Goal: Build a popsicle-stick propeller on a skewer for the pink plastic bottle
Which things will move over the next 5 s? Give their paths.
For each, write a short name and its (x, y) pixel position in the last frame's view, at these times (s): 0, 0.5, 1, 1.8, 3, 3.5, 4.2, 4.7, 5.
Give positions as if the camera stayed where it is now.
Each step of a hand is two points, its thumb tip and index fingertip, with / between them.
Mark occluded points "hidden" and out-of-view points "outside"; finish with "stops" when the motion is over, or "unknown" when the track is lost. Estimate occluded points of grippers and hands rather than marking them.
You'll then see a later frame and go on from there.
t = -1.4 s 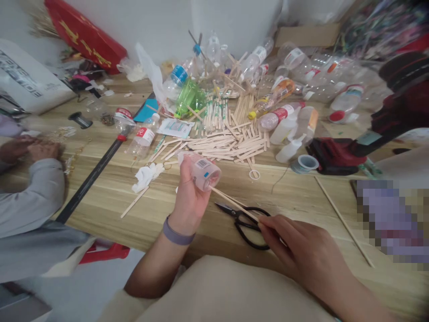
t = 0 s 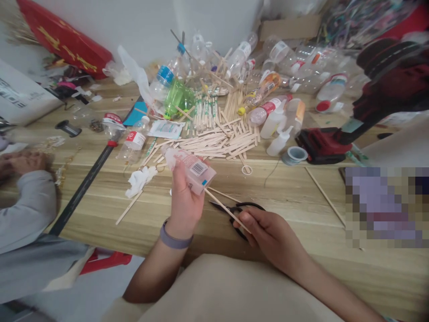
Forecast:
pink plastic bottle: (192, 169) (205, 175) (182, 164) (185, 174) (198, 178) (200, 178) (206, 182) (208, 172) (206, 175)
wooden skewer: (228, 211) (230, 206) (224, 201) (238, 188) stops
black scissors: (239, 216) (239, 216) (239, 216) (242, 218) (258, 203) (265, 230) (260, 234) (260, 213) (259, 205)
left hand: (178, 157)/(186, 154) (192, 162)/(198, 158) (163, 149)/(176, 150) (172, 161)/(177, 163) (185, 165)/(191, 162) (189, 162)/(197, 159) (194, 161)/(203, 164) (202, 166)/(206, 156) (208, 159)/(206, 161)
right hand: (240, 213)/(242, 233) (237, 214)/(243, 225) (254, 220)/(257, 233) (254, 223)/(235, 209) (253, 201)/(246, 192) (239, 241)/(236, 220) (234, 243)/(232, 220) (247, 217)/(241, 200) (252, 203)/(246, 200)

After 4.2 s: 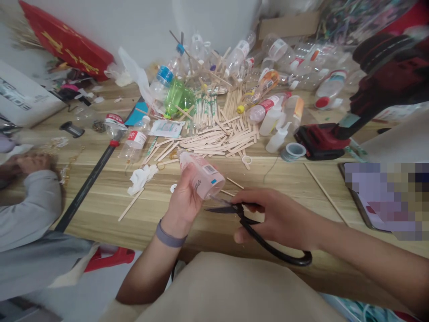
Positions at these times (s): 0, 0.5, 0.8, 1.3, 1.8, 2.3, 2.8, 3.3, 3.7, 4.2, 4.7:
pink plastic bottle: (204, 177) (206, 168) (204, 170) (199, 168) (202, 168) (202, 165) (203, 166) (206, 162) (205, 165) (204, 159) (200, 163)
black scissors: (256, 225) (256, 207) (255, 198) (261, 210) (256, 207) (255, 201) (255, 204) (251, 209) (260, 182) (247, 197) (243, 191)
left hand: (193, 157)/(201, 160) (200, 161)/(203, 152) (205, 154)/(204, 157) (180, 144)/(196, 144) (185, 148)/(199, 149) (193, 154)/(199, 145) (193, 149)/(200, 151) (196, 145)/(205, 144) (194, 144)/(206, 150) (188, 140)/(205, 145) (190, 146)/(199, 149)
right hand: (232, 234)/(230, 214) (244, 211)/(239, 195) (250, 197)/(243, 194) (247, 208)/(234, 213) (240, 209)/(238, 196) (241, 201)/(240, 187) (238, 204)/(240, 194) (233, 212)/(229, 197) (255, 179)/(250, 181) (238, 181)/(226, 200) (231, 195)/(230, 185)

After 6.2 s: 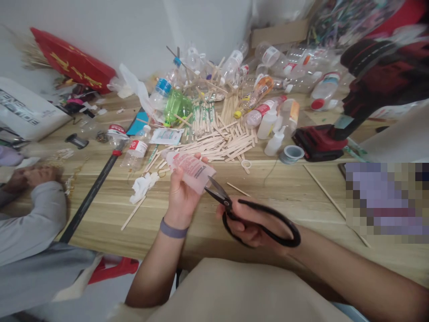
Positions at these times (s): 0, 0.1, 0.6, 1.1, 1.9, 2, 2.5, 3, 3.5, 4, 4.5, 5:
pink plastic bottle: (192, 171) (194, 170) (199, 176) (200, 177) (199, 173) (200, 173) (195, 172) (198, 174) (194, 172) (184, 167) (190, 168) (189, 167)
black scissors: (243, 213) (246, 218) (245, 220) (248, 230) (246, 226) (249, 228) (247, 221) (240, 226) (243, 220) (250, 217) (249, 197) (253, 192)
left hand: (185, 161)/(191, 156) (190, 164)/(191, 157) (194, 160)/(195, 160) (190, 160)/(198, 160) (186, 154)/(197, 156) (185, 155)/(197, 156) (178, 159)/(191, 153) (185, 156)/(195, 158) (176, 156)/(193, 155) (160, 153)/(176, 152) (166, 156)/(179, 153) (166, 157)/(179, 154)
right hand: (230, 205)/(219, 218) (222, 219)/(222, 215) (229, 226)/(228, 207) (225, 238)/(226, 228) (226, 231)/(229, 220) (223, 230)/(226, 227) (225, 219)/(223, 218) (220, 233)/(224, 218) (244, 193)/(218, 221) (229, 216)/(227, 205) (246, 193)/(241, 182) (237, 197)/(242, 181)

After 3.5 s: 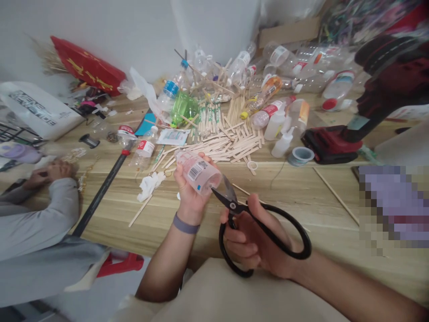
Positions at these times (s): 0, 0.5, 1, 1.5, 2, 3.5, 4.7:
pink plastic bottle: (199, 173) (190, 167) (195, 169) (194, 168) (196, 169) (208, 172) (212, 173)
black scissors: (249, 222) (255, 219) (254, 199) (258, 194) (257, 205) (256, 181) (267, 182)
left hand: (183, 156)/(199, 156) (167, 154)/(182, 152) (172, 157)/(185, 154) (172, 157)/(185, 154) (178, 159)/(185, 154) (188, 162)/(199, 161) (195, 165)/(205, 162)
right hand: (250, 194)/(223, 222) (234, 218)/(232, 206) (252, 194)/(246, 184) (243, 199)/(248, 183) (243, 212)/(241, 202) (248, 180)/(244, 168) (256, 178)/(256, 169)

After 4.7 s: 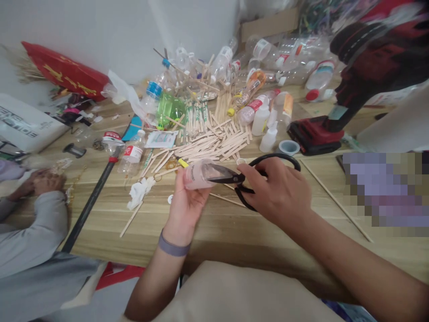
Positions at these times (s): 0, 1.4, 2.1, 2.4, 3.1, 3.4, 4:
pink plastic bottle: (200, 174) (190, 178) (193, 181) (188, 177) (176, 169) (184, 170) (186, 172)
black scissors: (252, 180) (256, 225) (253, 230) (244, 225) (255, 218) (250, 210) (255, 209)
left hand: (182, 167)/(192, 163) (167, 163)/(180, 164) (172, 165)/(188, 163) (165, 166)/(183, 161) (146, 154)/(163, 152) (157, 155)/(173, 156) (170, 166)/(169, 155)
right hand: (241, 177)/(241, 168) (233, 247)/(236, 210) (228, 253)/(232, 225) (248, 218)/(224, 235) (243, 202)/(228, 218) (229, 211)/(235, 191) (238, 209)/(246, 197)

